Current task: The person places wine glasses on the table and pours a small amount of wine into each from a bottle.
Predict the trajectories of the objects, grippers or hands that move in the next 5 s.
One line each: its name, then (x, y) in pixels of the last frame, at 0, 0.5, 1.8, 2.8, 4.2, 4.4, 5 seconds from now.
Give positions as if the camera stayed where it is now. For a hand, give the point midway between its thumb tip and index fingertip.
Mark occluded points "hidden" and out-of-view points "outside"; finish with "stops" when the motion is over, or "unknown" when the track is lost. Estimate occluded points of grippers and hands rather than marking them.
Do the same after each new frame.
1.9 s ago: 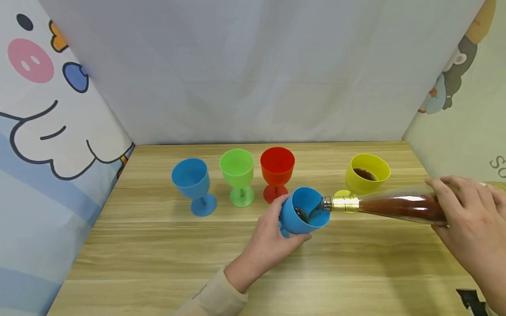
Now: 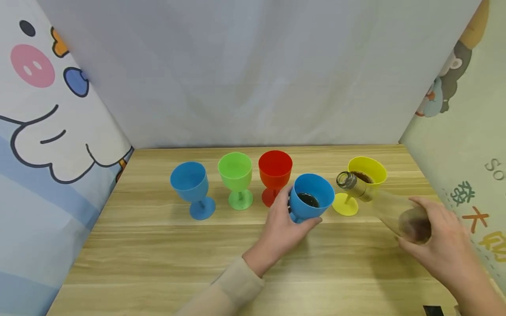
blue plastic goblet: (309, 202) (318, 193) (319, 178) stops
left hand: (303, 197) (310, 190) (312, 175) (296, 193) (264, 190) (264, 187) (271, 178)
right hand: (393, 216) (385, 215) (376, 214) (375, 215) (370, 215) stops

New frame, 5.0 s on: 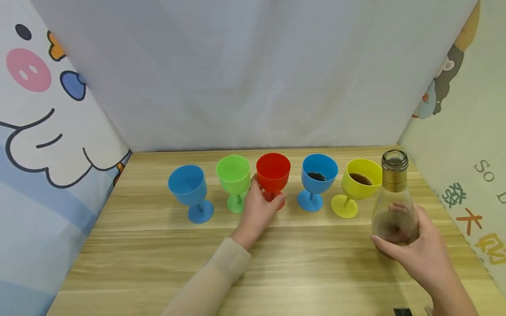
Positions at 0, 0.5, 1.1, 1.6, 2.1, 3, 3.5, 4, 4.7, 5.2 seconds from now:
red plastic goblet: (273, 179) (275, 179) (283, 188) (286, 196) (289, 201) (290, 207) (291, 209) (290, 211) stops
clear wine bottle with gold neck: (395, 212) (396, 211) (391, 211) (385, 212) (379, 215) (388, 216) (394, 215) (396, 212) (398, 210) (401, 210)
left hand: (270, 180) (272, 176) (279, 185) (283, 194) (285, 200) (286, 207) (286, 208) (285, 210) stops
right hand: (371, 218) (372, 218) (372, 216) (375, 216) (379, 218) (386, 216) (390, 212) (393, 211) (394, 211) (397, 209)

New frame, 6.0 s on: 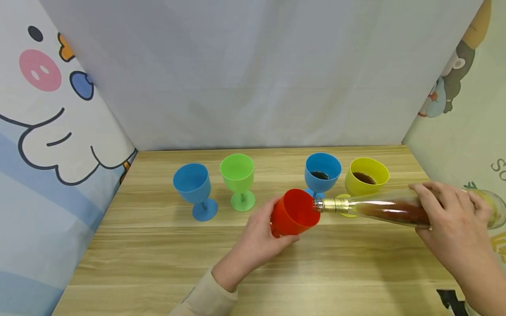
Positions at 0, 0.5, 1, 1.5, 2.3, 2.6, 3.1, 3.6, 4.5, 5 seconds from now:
red plastic goblet: (294, 214) (295, 215) (295, 215) (296, 216) (295, 216) (295, 216) (295, 216) (295, 216) (289, 211) (285, 204)
clear wine bottle with gold neck: (410, 208) (413, 206) (412, 205) (414, 205) (413, 205) (412, 204) (412, 204) (410, 206) (399, 214) (393, 213)
right hand: (405, 207) (406, 206) (405, 206) (406, 205) (407, 204) (406, 204) (407, 203) (404, 206) (397, 211) (395, 214)

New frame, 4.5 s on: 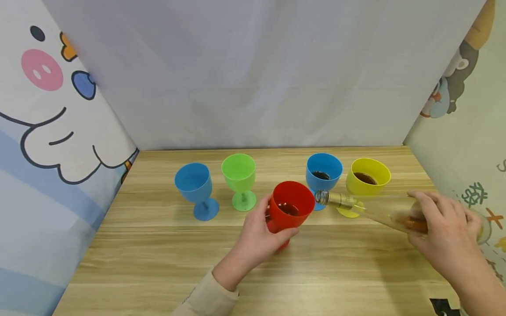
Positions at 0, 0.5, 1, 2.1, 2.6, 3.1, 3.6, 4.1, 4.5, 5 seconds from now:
red plastic goblet: (289, 212) (286, 205) (286, 195) (286, 183) (286, 179) stops
clear wine bottle with gold neck: (402, 215) (395, 214) (400, 214) (389, 224) (389, 225) (386, 224) (386, 223) (389, 221) (387, 222) (384, 224)
left hand: (285, 207) (283, 200) (281, 190) (281, 178) (281, 175) (280, 175) (272, 189) (256, 198) (243, 199) (236, 187)
right hand: (399, 212) (397, 215) (391, 217) (366, 226) stops

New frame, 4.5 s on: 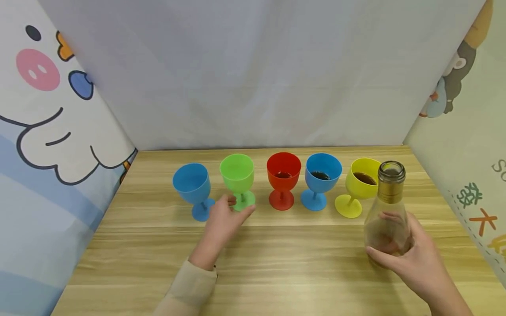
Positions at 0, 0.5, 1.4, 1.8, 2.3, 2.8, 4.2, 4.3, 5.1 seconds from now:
green plastic goblet: (239, 181) (239, 181) (240, 183) (243, 190) (259, 199) (276, 209) (283, 217) (284, 217) (287, 220)
clear wine bottle with gold neck: (387, 222) (385, 224) (387, 225) (387, 224) (382, 220) (374, 218) (396, 214) (400, 212) (407, 209)
left hand: (242, 199) (234, 187) (238, 175) (241, 183) (258, 193) (273, 206) (278, 214) (279, 215) (281, 219)
right hand: (364, 226) (362, 226) (364, 225) (365, 224) (369, 222) (373, 220) (394, 211) (395, 210) (402, 208)

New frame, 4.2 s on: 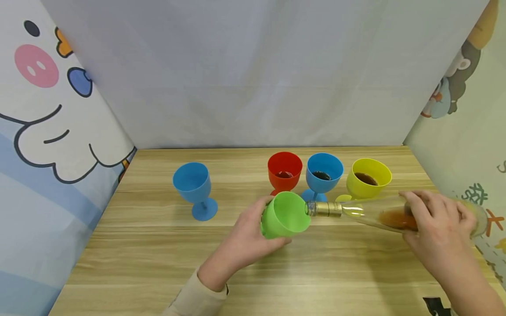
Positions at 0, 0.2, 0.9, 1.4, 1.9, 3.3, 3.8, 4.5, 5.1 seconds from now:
green plastic goblet: (285, 217) (285, 217) (288, 221) (288, 222) (288, 221) (288, 222) (285, 219) (262, 207) (249, 194)
clear wine bottle with gold neck: (397, 215) (401, 213) (408, 210) (411, 209) (412, 208) (413, 208) (404, 216) (392, 217) (394, 220)
left hand: (279, 214) (280, 215) (282, 219) (282, 221) (283, 221) (283, 220) (279, 217) (260, 201) (246, 186)
right hand: (395, 211) (396, 210) (404, 209) (406, 203) (406, 202) (405, 206) (399, 213) (391, 220) (382, 222)

